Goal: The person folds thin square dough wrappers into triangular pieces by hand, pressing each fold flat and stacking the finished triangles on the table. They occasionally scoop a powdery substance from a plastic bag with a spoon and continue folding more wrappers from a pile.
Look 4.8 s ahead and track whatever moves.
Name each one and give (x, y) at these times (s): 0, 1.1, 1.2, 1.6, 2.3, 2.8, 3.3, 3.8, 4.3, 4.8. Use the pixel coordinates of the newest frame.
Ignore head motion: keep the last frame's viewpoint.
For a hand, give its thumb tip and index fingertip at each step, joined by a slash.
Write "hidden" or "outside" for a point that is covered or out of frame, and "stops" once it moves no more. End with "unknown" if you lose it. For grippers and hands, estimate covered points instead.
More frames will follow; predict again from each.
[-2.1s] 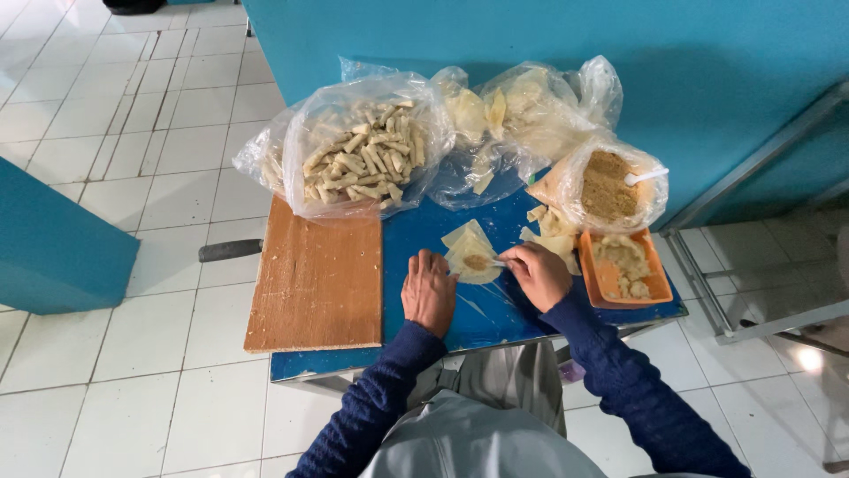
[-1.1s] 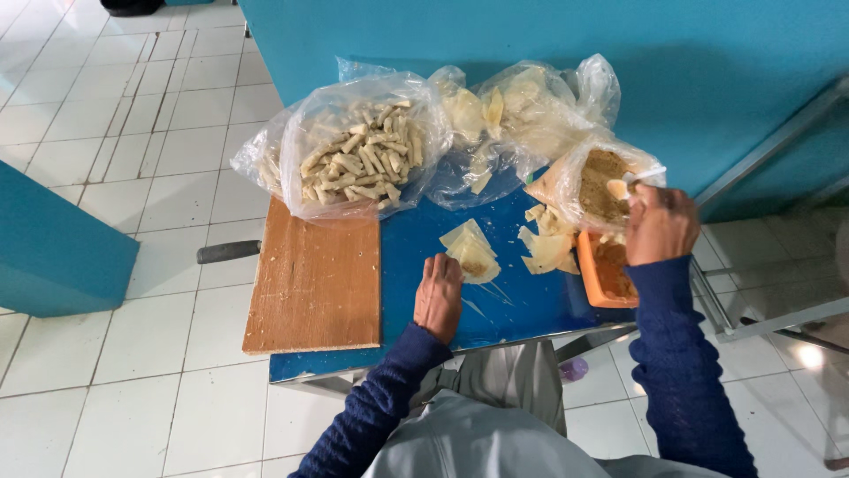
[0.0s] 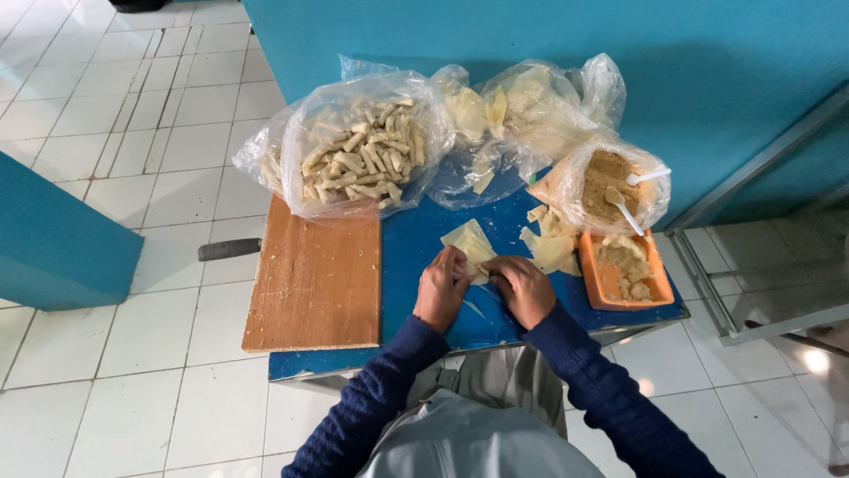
left hand: (471, 277)/(463, 261) (470, 268)/(469, 261) (469, 265)/(469, 260) (466, 257)/(465, 256) (465, 260)/(465, 252) (473, 294)/(470, 265) (476, 293)/(474, 270) (451, 285)/(448, 284) (436, 279)/(436, 278) (445, 278)/(435, 287)
right hand: (495, 274)/(489, 265) (479, 266)/(480, 258) (477, 266)/(480, 257) (478, 261)/(479, 252) (489, 269)/(477, 251) (490, 241)/(469, 216) (431, 166)/(420, 154) (563, 227)/(580, 238) (654, 216)/(662, 237) (623, 225)/(632, 209)

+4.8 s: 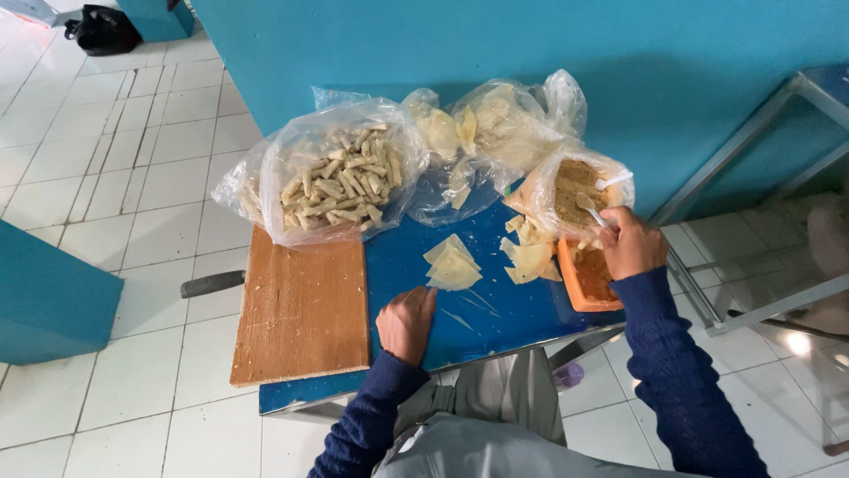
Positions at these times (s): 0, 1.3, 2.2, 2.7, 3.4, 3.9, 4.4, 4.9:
white plastic spoon: (593, 211) (476, 267) (473, 268) (591, 196) (587, 211) stops
left hand: (432, 294)/(423, 303) (437, 284)/(423, 276) (441, 278)/(434, 272) (448, 279)/(443, 268) (455, 293)/(451, 271) (457, 295)/(454, 272) (447, 266)/(448, 266) (454, 271)/(451, 268)
right hand: (599, 228)/(605, 212) (505, 268)/(494, 263) (503, 267)/(492, 262) (613, 216)/(610, 203) (484, 272)/(488, 269) (475, 280)/(468, 273) (466, 264)/(466, 261) (459, 273)/(460, 265)

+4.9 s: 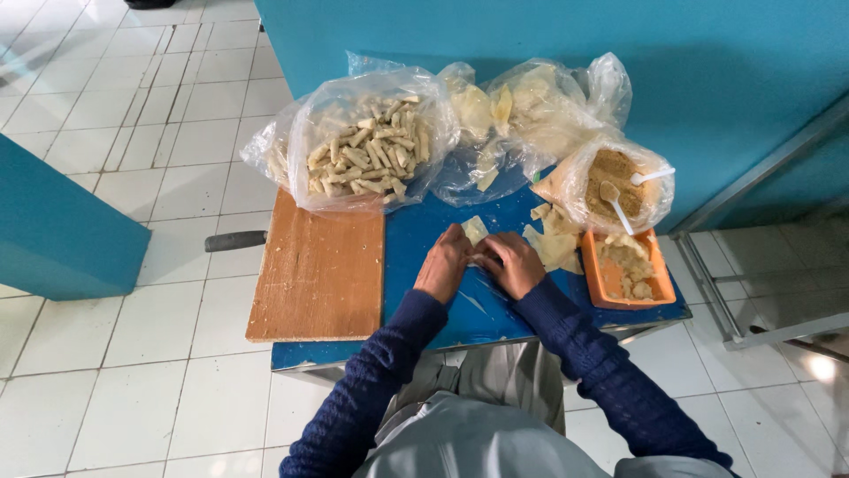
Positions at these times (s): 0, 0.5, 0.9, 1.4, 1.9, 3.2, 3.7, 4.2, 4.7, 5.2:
white plastic spoon: (617, 207) (617, 207) (617, 207) (617, 207) (617, 207) (617, 203) (620, 210) (624, 200) (492, 277) (486, 287)
thin dough wrapper: hidden hidden hidden hidden (474, 249) (480, 243) (514, 250) (470, 280) stops
left hand: (472, 255)/(469, 251) (468, 245)/(467, 244) (466, 255)/(469, 246) (465, 248)/(456, 248) (467, 254)/(448, 233) (456, 236)/(459, 220) (499, 245)/(491, 226) (454, 283)/(442, 251) (446, 295)/(441, 263) (455, 291)/(446, 264)
right hand: (477, 257)/(479, 249) (478, 251)/(478, 243) (475, 248)/(479, 243) (488, 250)/(478, 236) (484, 231)/(469, 205) (625, 219)/(638, 211) (638, 217)/(633, 211) (651, 218)/(647, 208) (522, 284)/(514, 278) (530, 298)/(513, 286)

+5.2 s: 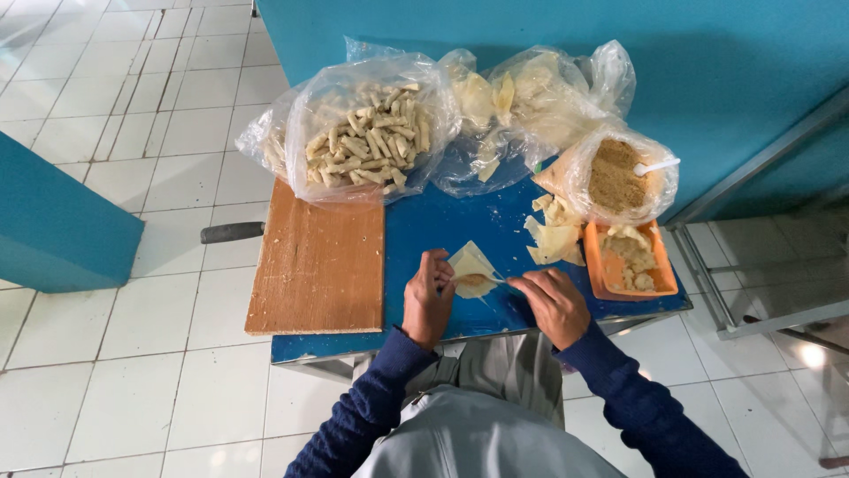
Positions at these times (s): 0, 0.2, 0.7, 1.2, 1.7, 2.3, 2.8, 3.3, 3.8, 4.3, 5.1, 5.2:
white plastic spoon: (486, 279) (483, 280) (614, 179) (614, 194) stops
thin dough wrapper: (471, 272) (471, 272) (473, 272) (473, 269) (469, 268) (470, 268) (472, 262) (471, 263) (469, 265) (466, 251) (434, 171) hidden
left hand: (455, 282)/(446, 256) (456, 279)/(449, 254) (462, 298)/(458, 263) (460, 290)/(457, 262) (460, 293)/(461, 286) (460, 276)/(463, 276) (465, 276)/(464, 272) (465, 270)/(463, 268) (460, 269)/(461, 261) (468, 301)/(468, 272) (480, 303)/(483, 274) (478, 301)/(478, 275)
right hand: (530, 289)/(513, 278) (524, 290)/(508, 279) (637, 200)/(638, 184) (506, 300)/(503, 292) (483, 289)/(481, 275) (482, 279)/(476, 273) (478, 279)/(479, 274) (474, 277)/(477, 271) (483, 276)/(478, 264) (491, 254)/(468, 227) (451, 165)/(441, 157) (453, 139)/(434, 132)

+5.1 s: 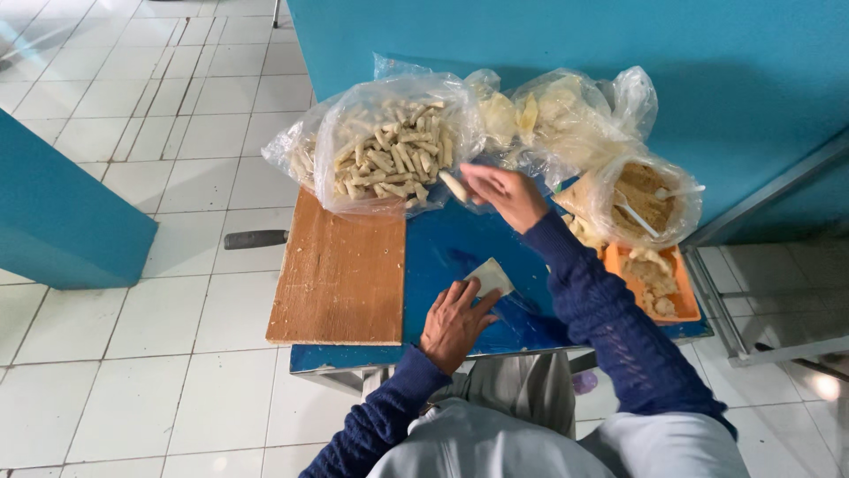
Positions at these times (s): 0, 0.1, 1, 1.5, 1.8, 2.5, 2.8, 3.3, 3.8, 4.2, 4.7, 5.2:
white plastic spoon: (637, 218) (637, 218) (621, 215) (623, 195) (653, 224) (645, 224) (649, 225) (648, 231) (618, 232) (501, 282) (497, 289) (659, 198)
left hand: (495, 320)/(499, 291) (493, 317)/(493, 292) (465, 287)/(457, 279) (461, 283)/(462, 279) (462, 285)/(463, 275) (461, 287)/(462, 274) (461, 287)/(463, 274) (463, 287)/(464, 275) (465, 287)/(463, 273) (467, 284)/(463, 270) (468, 282)/(468, 268) (477, 299)/(479, 272)
right hand: (471, 181)/(461, 173) (477, 157)/(457, 149) (636, 228)/(640, 217) (638, 209)/(644, 212) (678, 234)/(682, 236) (670, 231)/(674, 232) (677, 233)/(680, 235) (674, 237)/(679, 236) (650, 243)/(647, 239) (524, 283)/(523, 284) (523, 295)/(517, 290) (678, 219)/(679, 217)

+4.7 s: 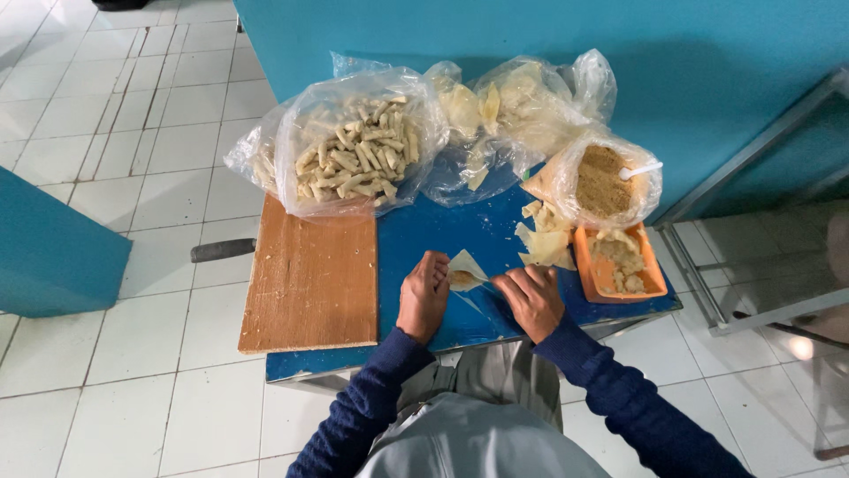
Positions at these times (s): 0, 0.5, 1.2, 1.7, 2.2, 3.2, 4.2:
white plastic spoon: (475, 280) (625, 178) (617, 191) stops
thin dough wrapper: (464, 272) (467, 271) (465, 271) (463, 270) (463, 264) (462, 264) (463, 248)
left hand: (446, 275)/(445, 262) (456, 291)/(456, 265) (453, 290)/(455, 268) (460, 297)/(458, 269) (452, 268)/(456, 265) (453, 262)/(455, 261) (453, 244)/(454, 243)
right hand: (501, 284)/(495, 279) (644, 197)/(646, 195) (489, 283)/(488, 277) (478, 284)/(474, 275) (475, 267)/(474, 262) (469, 268)/(473, 261) (475, 256)/(470, 247)

